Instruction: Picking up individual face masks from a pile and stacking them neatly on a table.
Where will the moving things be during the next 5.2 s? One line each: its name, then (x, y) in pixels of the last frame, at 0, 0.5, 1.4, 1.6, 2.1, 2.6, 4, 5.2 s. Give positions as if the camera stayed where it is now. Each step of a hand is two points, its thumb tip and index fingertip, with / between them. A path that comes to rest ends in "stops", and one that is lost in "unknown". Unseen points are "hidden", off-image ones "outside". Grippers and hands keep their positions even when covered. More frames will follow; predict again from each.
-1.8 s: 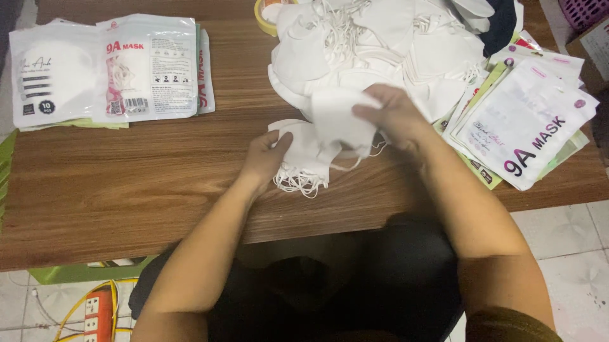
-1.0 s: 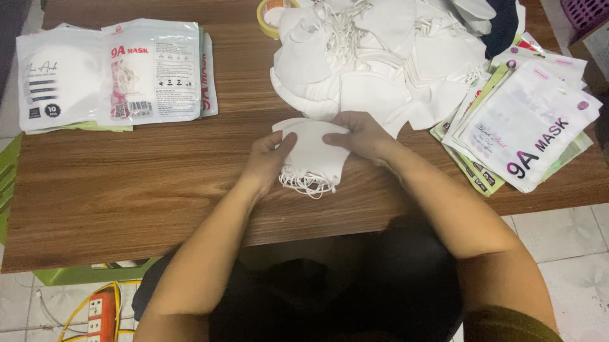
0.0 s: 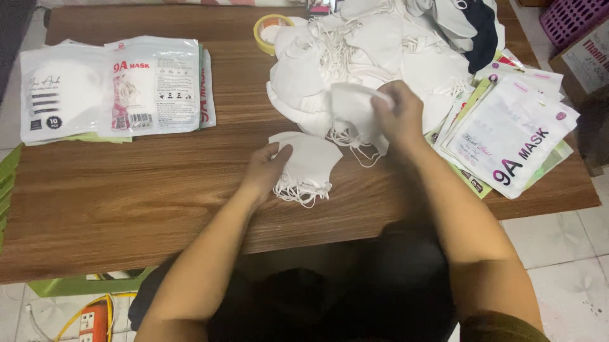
white face mask: (360, 112) (312, 158) (310, 159) (312, 158) (318, 169) (308, 160) hidden hidden
white face mask: hidden (362, 105) (362, 105) (362, 105) (359, 109) (354, 110) (309, 158) hidden
white face mask: hidden hidden hidden hidden hidden hidden (359, 108) (301, 158)
left hand: (287, 149)/(290, 147) (286, 148)/(291, 147) (294, 153)/(294, 148) (297, 154)/(296, 148) (300, 161)/(303, 152) (294, 152)/(292, 143) (285, 154)/(298, 141) (281, 146)/(282, 142)
right hand: (372, 99)/(376, 92) (328, 144)/(330, 138) (333, 135)/(336, 129) (365, 116)/(377, 88) (370, 124)/(375, 100) (372, 102)/(378, 93) (370, 119)/(386, 87) (334, 131)/(333, 131)

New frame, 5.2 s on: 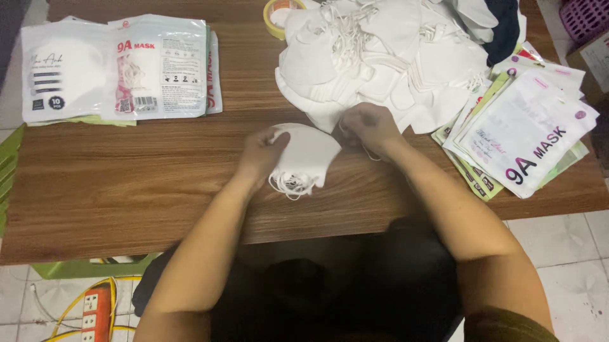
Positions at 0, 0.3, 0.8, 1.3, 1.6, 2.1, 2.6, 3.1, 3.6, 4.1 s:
stack of white face masks: (304, 159) (297, 159) (291, 167) (367, 110) hidden hidden hidden hidden hidden hidden
white face mask: (306, 149) (255, 107) (250, 101) (288, 129) (296, 136) (288, 133) hidden hidden hidden hidden
white face mask: hidden hidden hidden (368, 100) (366, 101) (363, 114) (325, 150) (322, 156) (305, 143) (295, 138)
white face mask: hidden hidden hidden hidden hidden hidden (376, 92) (376, 92) (369, 102) (367, 106)
stack of white face masks: hidden hidden hidden hidden hidden hidden (313, 152) (314, 157) (304, 147) (294, 143)
left hand: (287, 136)/(288, 133) (226, 99)/(232, 93) (213, 94)/(219, 89) (259, 113)/(269, 109) (272, 122)/(279, 120) (269, 124)/(276, 119) (288, 133)/(297, 128) (293, 135)/(300, 130) (276, 127)/(286, 123) (274, 126)/(280, 122)
right hand: (341, 123)/(340, 123) (312, 138)/(321, 123) (295, 171)/(303, 138) (376, 111)/(389, 74) (379, 109)/(382, 82) (376, 104)/(380, 95) (336, 135)/(335, 127) (330, 138)/(330, 132) (374, 113)/(382, 84) (379, 96)/(382, 90)

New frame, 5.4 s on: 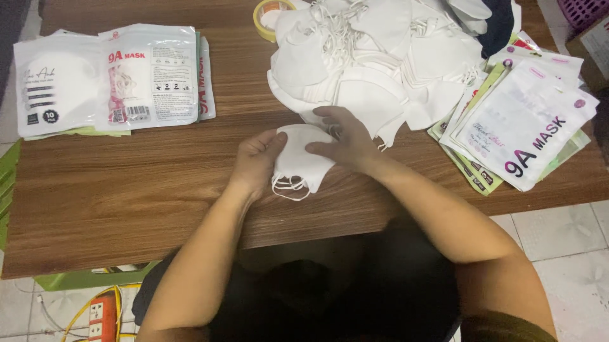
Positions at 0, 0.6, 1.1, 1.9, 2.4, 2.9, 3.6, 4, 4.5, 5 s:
white face mask: (369, 102) (360, 102) (358, 108) (311, 159) (305, 154) (305, 155) (302, 154) (302, 154) (290, 149) hidden
white face mask: hidden hidden hidden (363, 100) (363, 100) (359, 104) (358, 106) (358, 105) (341, 127) (308, 155)
stack of white face masks: (303, 159) (302, 155) (295, 154) (307, 163) (303, 159) (303, 160) (300, 160) (300, 159) (289, 156) (303, 160)
right hand: (304, 149)/(313, 121) (366, 109)/(375, 83) (374, 98)/(372, 88) (317, 141)/(319, 132) (374, 110)/(382, 81) (374, 104)/(378, 94) (380, 101)/(380, 96) (375, 94)/(374, 96) (354, 109)/(352, 102) (315, 137)/(314, 130)

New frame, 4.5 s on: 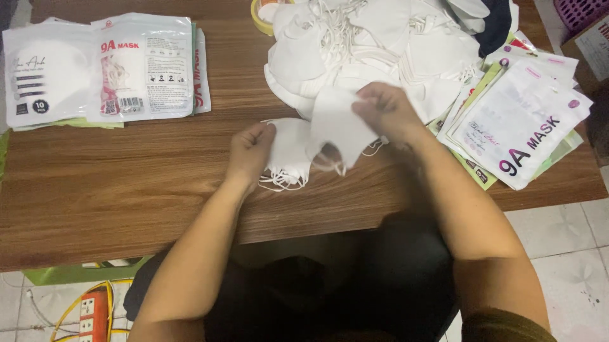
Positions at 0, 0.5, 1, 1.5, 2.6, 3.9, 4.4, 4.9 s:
white face mask: (341, 124) (307, 152) (305, 148) (297, 144) hidden hidden hidden hidden
white face mask: hidden (364, 97) (364, 97) (356, 104) (309, 150) (304, 145) (294, 145) hidden
white face mask: hidden hidden hidden hidden (364, 96) (365, 104) (340, 143) (317, 153)
stack of white face masks: (288, 153) (302, 157) (301, 154) (294, 150) (303, 157) (300, 153) (292, 154) (309, 160)
left hand: (270, 129)/(278, 128) (279, 132)/(285, 132) (277, 129)/(283, 125) (271, 128)/(276, 125) (282, 135)/(284, 129) (275, 132)/(278, 126) (277, 134)/(280, 128) (285, 138)/(288, 132)
right hand: (354, 106)/(351, 99) (315, 134)/(313, 127) (363, 104)/(367, 80) (364, 94)/(365, 84) (314, 135)/(313, 129) (382, 94)/(377, 81) (346, 120)/(339, 115) (320, 138)/(318, 129)

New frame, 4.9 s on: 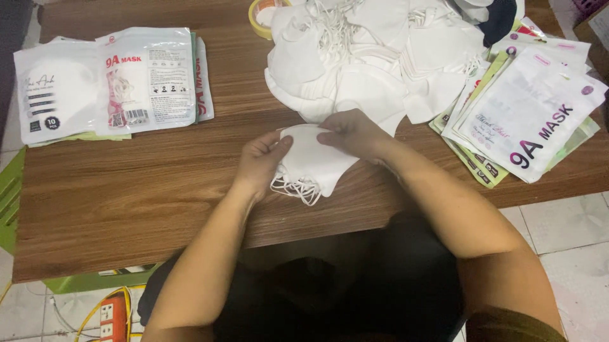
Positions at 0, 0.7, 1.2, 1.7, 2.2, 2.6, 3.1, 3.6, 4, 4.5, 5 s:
white face mask: (317, 156) (302, 148) (294, 146) hidden hidden hidden hidden hidden hidden hidden hidden
white face mask: (367, 94) (360, 94) (358, 97) (312, 153) (308, 150) (306, 146) (301, 147) hidden hidden hidden hidden
white face mask: hidden hidden hidden (366, 88) (366, 88) (362, 92) (354, 91) (307, 149) (317, 151) (314, 155) (310, 152)
stack of white face masks: (310, 162) (300, 154) (292, 153) (306, 159) (305, 157) (303, 154) (298, 153) (303, 156) (313, 158) (311, 161) (308, 159)
left hand: (286, 142)/(289, 135) (278, 135)/(282, 129) (270, 133)/(273, 128) (278, 135)/(281, 131) (277, 135)/(279, 128) (273, 141)/(281, 125) (283, 149)/(284, 131) (280, 138)/(282, 136) (288, 142)/(290, 140) (292, 146)/(293, 144) (289, 143)/(289, 141)
right hand: (320, 140)/(319, 130) (366, 100)/(368, 76) (367, 82)/(367, 78) (318, 136)/(314, 127) (332, 111)/(333, 101) (375, 100)/(388, 71) (370, 81)/(376, 72) (325, 127)/(325, 120) (371, 102)/(381, 71) (373, 96)/(376, 76) (374, 85)/(375, 78)

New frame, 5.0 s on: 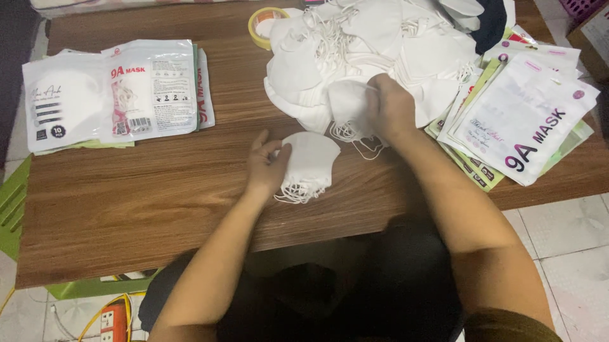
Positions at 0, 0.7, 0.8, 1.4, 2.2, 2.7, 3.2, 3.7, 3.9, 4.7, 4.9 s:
white face mask: (353, 105) (311, 146) (310, 148) (297, 142) (298, 143) (299, 145) (300, 146) (287, 146) hidden hidden hidden
white face mask: hidden (359, 95) (359, 95) (359, 95) (356, 102) (355, 104) (356, 104) (325, 131) (306, 149) (297, 149) (283, 140)
left hand: (289, 150)/(288, 148) (278, 140)/(284, 133) (278, 140)/(284, 134) (267, 135)/(272, 128) (264, 133)/(268, 127) (266, 135)/(272, 130) (269, 137)/(273, 132) (271, 137)/(276, 131) (273, 139)/(279, 131) (271, 139)/(276, 131) (252, 132)/(259, 125)
right hand: (371, 93)/(371, 86) (327, 127)/(325, 121) (325, 129)/(322, 123) (353, 104)/(353, 91) (368, 115)/(372, 80) (370, 109)/(369, 88) (372, 104)/(376, 92) (337, 115)/(340, 114) (322, 134)/(323, 131) (321, 133)/(322, 126) (364, 106)/(369, 85)

